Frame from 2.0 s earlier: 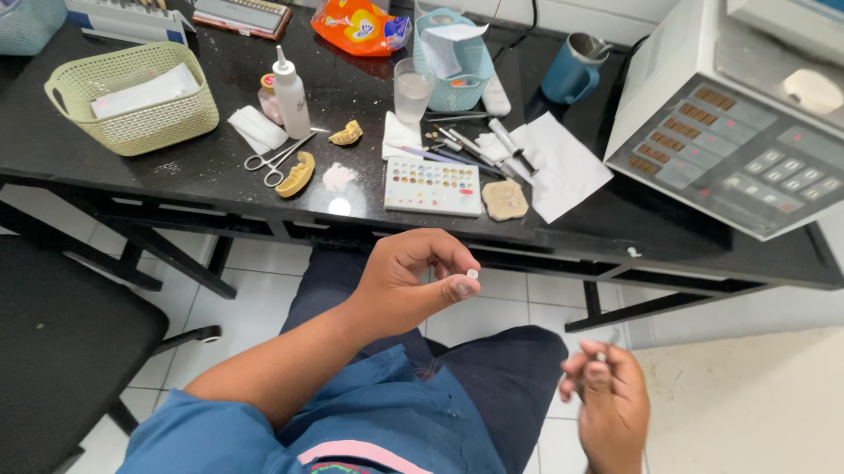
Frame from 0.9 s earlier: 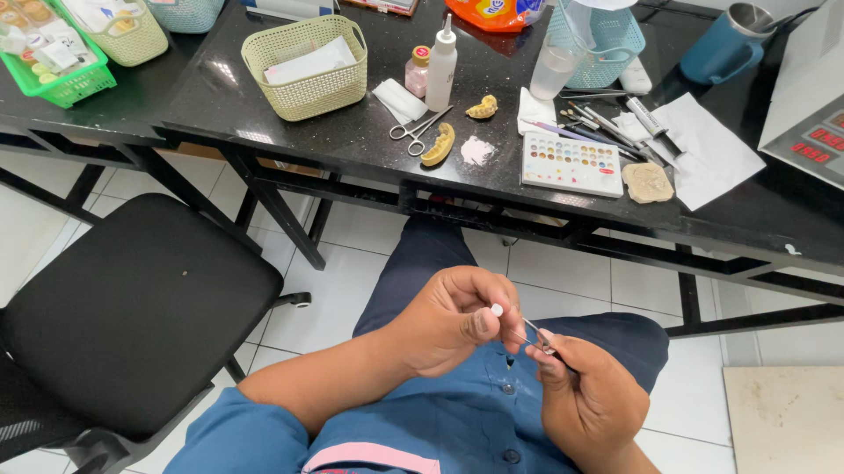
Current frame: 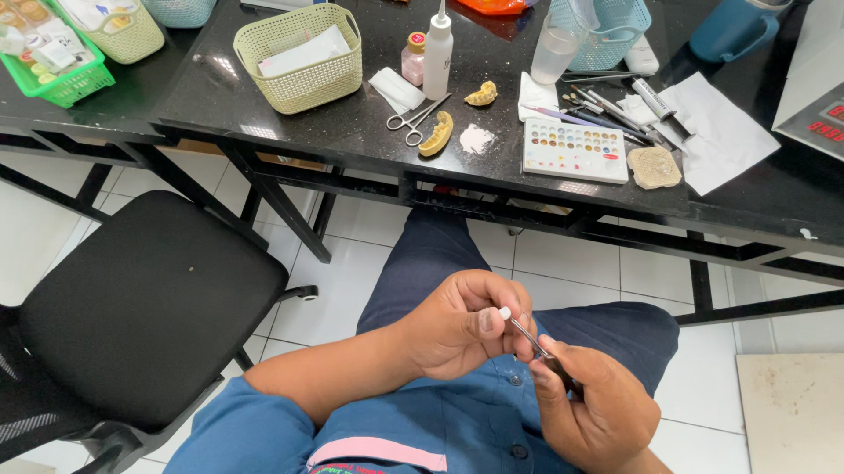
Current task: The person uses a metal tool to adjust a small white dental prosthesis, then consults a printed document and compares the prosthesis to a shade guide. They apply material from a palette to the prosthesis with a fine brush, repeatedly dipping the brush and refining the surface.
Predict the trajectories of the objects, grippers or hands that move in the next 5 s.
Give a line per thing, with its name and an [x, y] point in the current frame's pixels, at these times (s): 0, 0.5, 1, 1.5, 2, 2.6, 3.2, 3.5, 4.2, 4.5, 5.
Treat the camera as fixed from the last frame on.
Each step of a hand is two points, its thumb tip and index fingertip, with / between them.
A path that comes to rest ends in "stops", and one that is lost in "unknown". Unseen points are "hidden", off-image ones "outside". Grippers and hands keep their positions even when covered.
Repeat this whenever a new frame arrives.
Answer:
small white dental crown: [505, 312] [508, 317] [506, 319] [507, 316] [513, 316] [518, 316] [515, 318] [505, 302] [507, 297] [504, 321] [511, 330]
metal tweezers with dark grips: [547, 357] [549, 360] [545, 359] [543, 358] [548, 357] [550, 355] [548, 351] [537, 340] [515, 337] [492, 368] [493, 374]
left hand: [492, 316]/[509, 314] [497, 323]/[509, 316] [493, 324]/[504, 320] [497, 321]/[507, 317] [503, 332]/[517, 318] [531, 360]/[542, 338] [511, 328]/[525, 321] [503, 311]/[516, 307] [502, 299]/[518, 301] [501, 323]/[515, 332] [501, 331]/[520, 338]
right hand: [534, 358]/[552, 341] [533, 360]/[550, 343] [531, 357]/[545, 340] [531, 357]/[545, 343] [535, 355]/[552, 340] [537, 355]/[554, 345] [535, 352]/[550, 333] [539, 356]/[526, 336] [508, 352]/[516, 338] [522, 374]/[522, 359] [524, 354]/[519, 323]

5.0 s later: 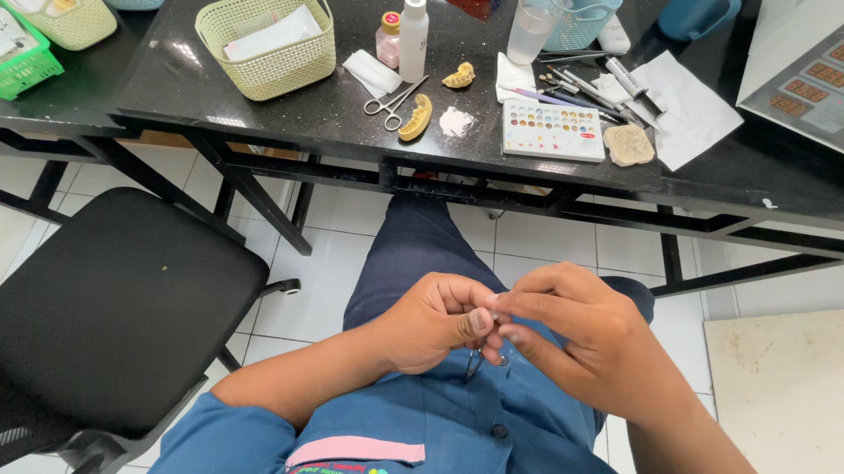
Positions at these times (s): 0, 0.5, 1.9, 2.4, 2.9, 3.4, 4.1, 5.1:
small white dental crown: [495, 311] [504, 319] [538, 341] [541, 331] [541, 323] [536, 319] [539, 305] [541, 309]
metal tweezers with dark grips: [476, 355] [482, 353] [483, 341] [474, 332] [475, 328] [475, 326] [478, 319] [477, 318]
left hand: [484, 312]/[502, 318] [484, 318]/[508, 321] [483, 359]/[493, 345] [467, 346]/[479, 332] [476, 342]/[475, 332] [473, 341]/[473, 331] [480, 333]/[474, 328] [480, 334]/[475, 321]
right hand: [508, 334]/[503, 304] [517, 328]/[509, 309] [541, 352]/[544, 333] [542, 340]/[544, 322] [540, 330]/[545, 313] [537, 330]/[539, 308] [528, 322]/[531, 288] [493, 321]/[493, 315]

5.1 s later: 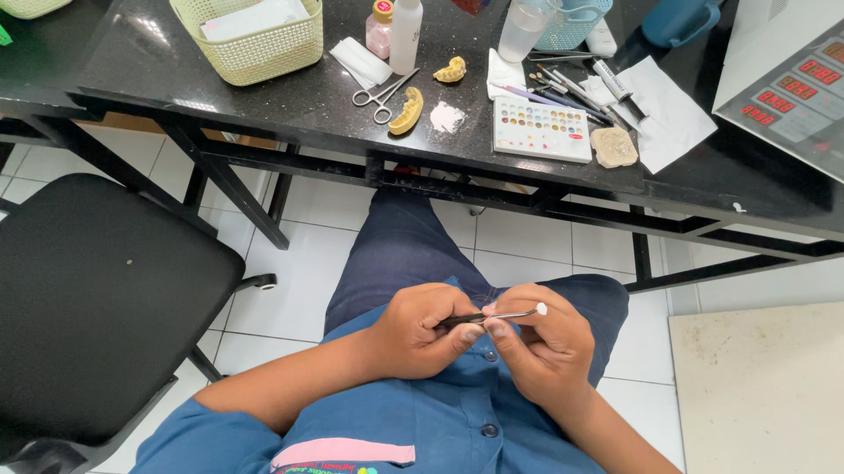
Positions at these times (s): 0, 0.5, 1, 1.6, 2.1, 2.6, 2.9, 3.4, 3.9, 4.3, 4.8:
small white dental crown: [541, 308] [536, 309] [531, 319] [534, 327] [536, 337] [531, 334] [533, 333] [532, 333] [522, 302] [545, 179] [606, 72]
metal tweezers with dark grips: [476, 317] [478, 320] [477, 325] [479, 327] [483, 332] [482, 330] [482, 330] [480, 331] [475, 312] [513, 204] [572, 92]
left hand: [480, 333]/[473, 320] [482, 335]/[477, 327] [477, 335]/[469, 330] [480, 339]/[468, 336] [479, 344]/[470, 337] [480, 345]/[479, 330] [480, 345]/[478, 330] [478, 345]/[477, 330] [473, 324]/[478, 322] [505, 220]/[511, 227] [558, 90]/[563, 120]
right hand: [492, 320]/[493, 314] [492, 322]/[492, 318] [486, 339]/[494, 311] [523, 345]/[538, 313] [527, 339]/[537, 320] [520, 342]/[528, 315] [527, 341]/[536, 317] [526, 340]/[534, 318] [546, 323]/[550, 295] [555, 303]/[551, 286] [643, 242]/[648, 230]

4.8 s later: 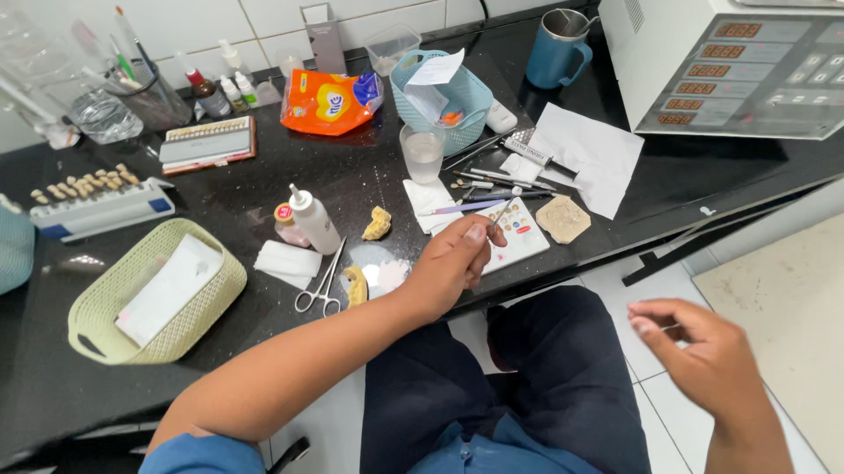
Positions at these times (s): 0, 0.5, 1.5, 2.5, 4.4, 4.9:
small white dental crown: [516, 192] [521, 290] [527, 281] hidden hidden hidden
metal tweezers with dark grips: [493, 221] [495, 294] [496, 296] hidden hidden hidden
left hand: [479, 226]/[498, 247] [479, 290]/[493, 306] [483, 302]/[496, 313] unknown
right hand: [636, 323]/[634, 304] [543, 195]/[540, 189] [485, 192]/[483, 184] [371, 154]/[365, 149] [168, 245]/[176, 266] [216, 277]/[176, 254]

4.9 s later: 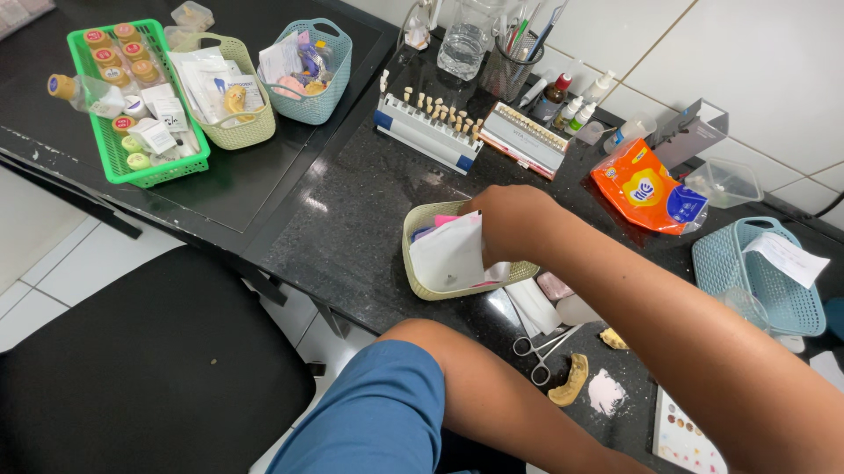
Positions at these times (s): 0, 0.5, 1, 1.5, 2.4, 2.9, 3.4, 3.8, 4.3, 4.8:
small white dental crown: hidden hidden [681, 434] outside [697, 461] [671, 450] [621, 416] [752, 467] outside [640, 462]
metal tweezers with dark grips: hidden hidden outside outside outside outside [637, 456] outside outside outside
printed dental order form: hidden [666, 171] outside outside outside outside outside outside outside outside
white paper envelope: [450, 253] [440, 211] stops
right hand: [489, 272]/[466, 221] [689, 200]/[701, 185] outside outside outside outside outside outside outside outside

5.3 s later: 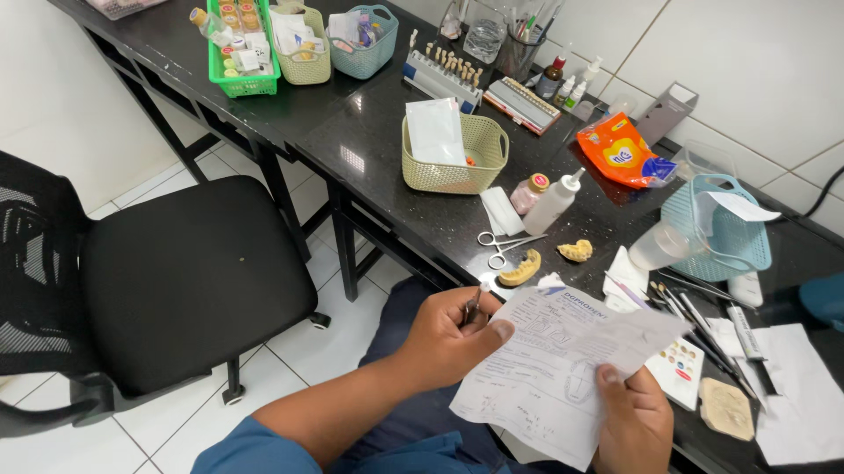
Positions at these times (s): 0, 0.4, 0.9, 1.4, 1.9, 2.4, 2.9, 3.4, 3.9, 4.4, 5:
small white dental crown: [484, 286] [376, 205] [340, 159] [368, 155] [367, 149] [363, 146] [359, 142] [376, 127] [372, 139] [374, 140] [385, 130]
metal tweezers with dark grips: [471, 309] [386, 220] [349, 155] [365, 146] [364, 142] [364, 142] [362, 146] [368, 138] [365, 143] [366, 144] [371, 132]
printed dental order form: [554, 369] [462, 281] [410, 222] [409, 202] [404, 198] [405, 196] [406, 193] [426, 195] [421, 202] [422, 205] [436, 203]
left hand: [508, 331]/[507, 327] [415, 233]/[406, 235] [375, 166]/[359, 169] [380, 155]/[370, 155] [378, 154]/[372, 154] [378, 156]/[378, 156] [381, 159]/[374, 161] [390, 149]/[370, 154] [381, 152]/[374, 160] [381, 152]/[375, 162] [380, 134]/[378, 146]
right hand: [606, 367]/[595, 342] [515, 313]/[509, 296] [441, 255]/[442, 253] [432, 233]/[435, 229] [427, 219]/[437, 203] [420, 226]/[435, 197] [419, 219]/[434, 191] [460, 224]/[453, 227] [470, 221]/[459, 223] [472, 223]/[460, 226] [485, 248]/[484, 248]

